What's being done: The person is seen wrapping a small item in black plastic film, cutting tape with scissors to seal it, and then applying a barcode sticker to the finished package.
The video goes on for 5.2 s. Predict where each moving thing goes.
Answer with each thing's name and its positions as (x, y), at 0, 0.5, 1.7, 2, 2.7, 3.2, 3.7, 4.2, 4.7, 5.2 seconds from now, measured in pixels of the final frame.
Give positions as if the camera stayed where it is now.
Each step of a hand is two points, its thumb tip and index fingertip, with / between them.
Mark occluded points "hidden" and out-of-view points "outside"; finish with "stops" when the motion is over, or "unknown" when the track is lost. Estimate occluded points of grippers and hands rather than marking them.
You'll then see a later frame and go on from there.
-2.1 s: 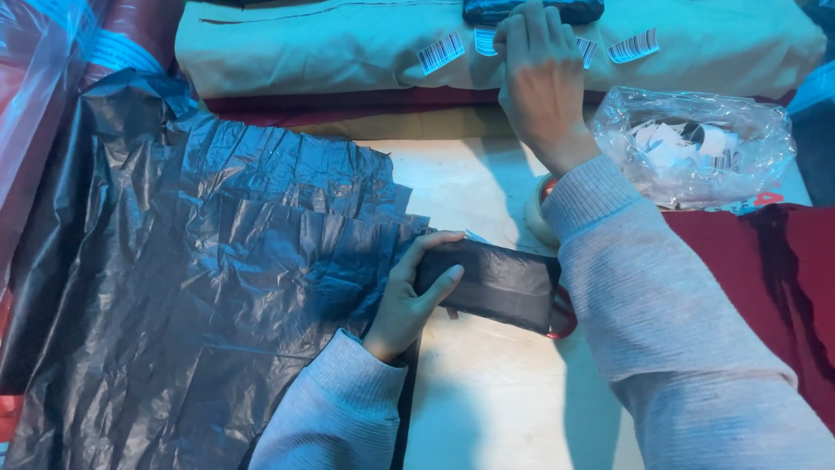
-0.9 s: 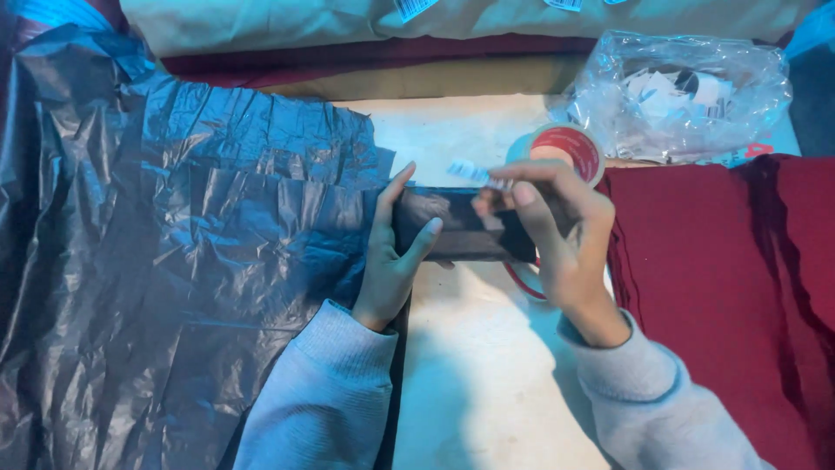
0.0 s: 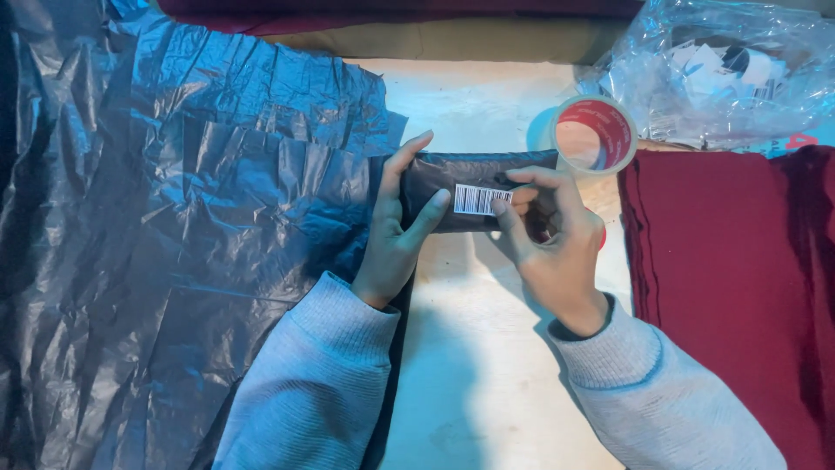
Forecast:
black plastic-wrapped package: (478, 192) (477, 192) (470, 199) (473, 201) (479, 223) (472, 186) (476, 197) (470, 228) (470, 225) (473, 201)
white barcode sticker: (483, 201) (482, 198) (474, 208) (477, 210) (483, 230) (474, 195) (479, 202) (474, 237) (474, 231) (474, 206)
left hand: (445, 197)/(427, 139) (454, 206)/(422, 141) (453, 199)/(426, 151) (455, 201)/(428, 153) (469, 219)/(413, 131) (465, 216)/(437, 155) (470, 225)/(453, 160) (473, 218)/(456, 172) (465, 215)/(453, 175) (462, 218)/(438, 150)
right hand: (501, 204)/(515, 177) (501, 203)/(515, 177) (492, 217)/(506, 181) (499, 205)/(513, 178) (502, 212)/(492, 203) (482, 215)/(490, 157) (489, 206)/(481, 174) (478, 208)/(476, 196) (480, 212)/(477, 190) (474, 227)/(492, 155)

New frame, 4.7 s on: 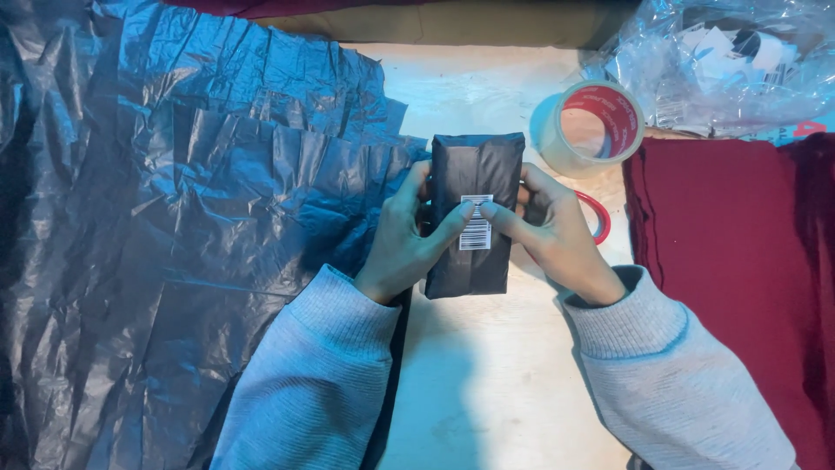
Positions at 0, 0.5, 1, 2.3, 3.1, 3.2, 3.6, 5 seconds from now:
black plastic-wrapped package: (472, 215) (475, 191) (475, 189) (472, 201) (472, 201) (471, 202) (471, 202) (475, 184)
white barcode sticker: (476, 222) (477, 197) (475, 196) (475, 210) (473, 210) (473, 211) (474, 212) (474, 193)
left hand: (468, 206)/(455, 164) (464, 209)/(440, 138) (463, 215)/(434, 135) (470, 210)/(440, 137) (472, 211)/(439, 140) (471, 211)/(438, 140) (473, 212)/(440, 141) (468, 212)/(430, 118)
right hand: (483, 202)/(479, 180) (477, 218)/(495, 144) (491, 222)/(504, 147) (482, 195)/(488, 150) (483, 195)/(490, 151) (483, 195)/(488, 150) (486, 197)/(492, 153) (481, 211)/(501, 128)

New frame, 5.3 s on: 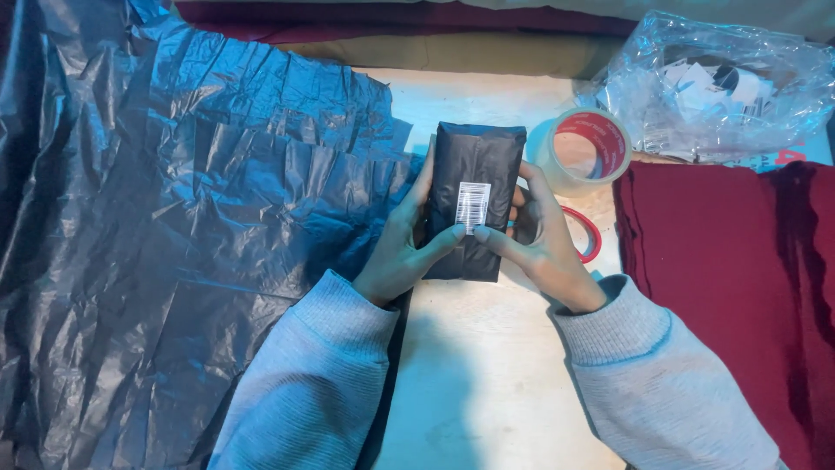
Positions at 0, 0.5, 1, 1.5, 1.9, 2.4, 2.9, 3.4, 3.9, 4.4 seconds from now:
black plastic-wrapped package: (472, 201) (462, 231) (473, 235) (475, 235) (470, 234) (467, 235) (468, 236) (475, 205) (483, 185) (475, 221)
white barcode sticker: (472, 209) (462, 236) (473, 244) (477, 242) (469, 242) (466, 243) (467, 244) (472, 213) (483, 192) (477, 227)
left hand: (462, 221)/(432, 142) (457, 209)/(442, 158) (456, 210)/(452, 160) (452, 217)/(444, 162) (463, 222)/(448, 157) (458, 227)/(446, 166) (456, 222)/(446, 168) (461, 220)/(445, 144) (433, 201)/(419, 159) (406, 188)/(418, 164)
right hand: (477, 226)/(496, 150) (478, 222)/(481, 179) (463, 220)/(483, 182) (474, 221)/(489, 191) (481, 217)/(478, 186) (478, 222)/(475, 185) (481, 215)/(476, 186) (483, 216)/(502, 143) (573, 169)/(549, 153) (547, 174)/(517, 181)

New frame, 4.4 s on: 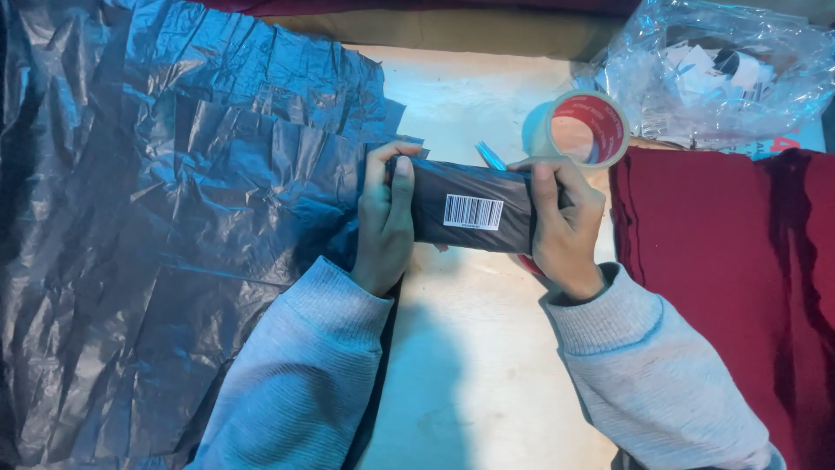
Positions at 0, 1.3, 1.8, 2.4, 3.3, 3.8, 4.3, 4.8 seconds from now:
black plastic-wrapped package: (470, 206) (473, 183) (475, 183) (481, 170) (470, 200) (452, 156) (475, 170) (476, 193)
white barcode sticker: (472, 213) (476, 190) (477, 190) (481, 177) (471, 212) (452, 163) (481, 175) (489, 199)
left hand: (399, 172)/(412, 147) (459, 204)/(436, 140) (450, 190)/(436, 138) (428, 183)/(351, 111) (460, 208)/(423, 123) (421, 174)/(377, 127) (446, 190)/(411, 132) (384, 172)/(407, 129)
right hand: (545, 158)/(514, 165) (486, 198)/(540, 119) (491, 197)/(541, 116) (513, 178)/(539, 141) (484, 209)/(483, 162) (516, 179)/(547, 114) (560, 159)/(540, 125) (575, 158)/(534, 143)

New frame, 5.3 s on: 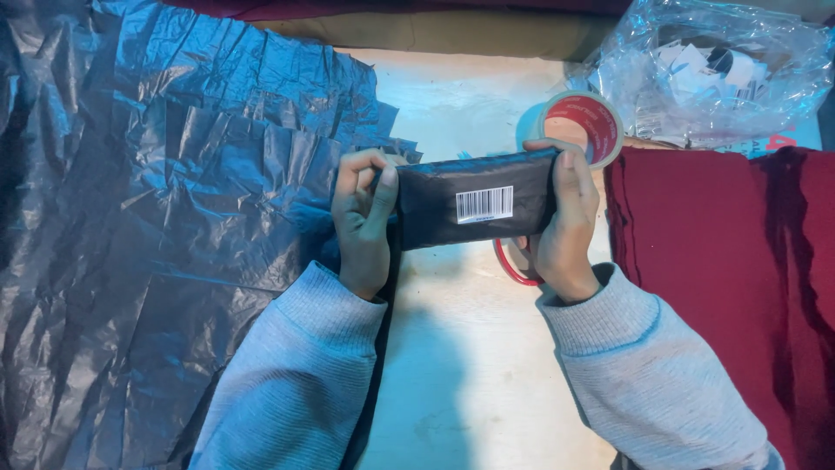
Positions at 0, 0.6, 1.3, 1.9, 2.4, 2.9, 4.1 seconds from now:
black plastic-wrapped package: (475, 200) (466, 203) (457, 199) (453, 190) (450, 202) (451, 152) outside
white barcode sticker: (484, 204) (477, 208) (461, 204) (461, 196) (461, 212) (456, 158) hidden
left hand: (381, 170)/(386, 162) (372, 168)/(383, 158) (403, 173)/(397, 145) (419, 181)/(386, 133) (412, 174)/(396, 139) (392, 166)/(364, 126) (379, 163)/(404, 136)
right hand: (575, 155)/(531, 139) (567, 163)/(530, 147) (521, 167)/(523, 129) (526, 164)/(525, 145) (492, 171)/(483, 184) (501, 176)/(558, 109) outside

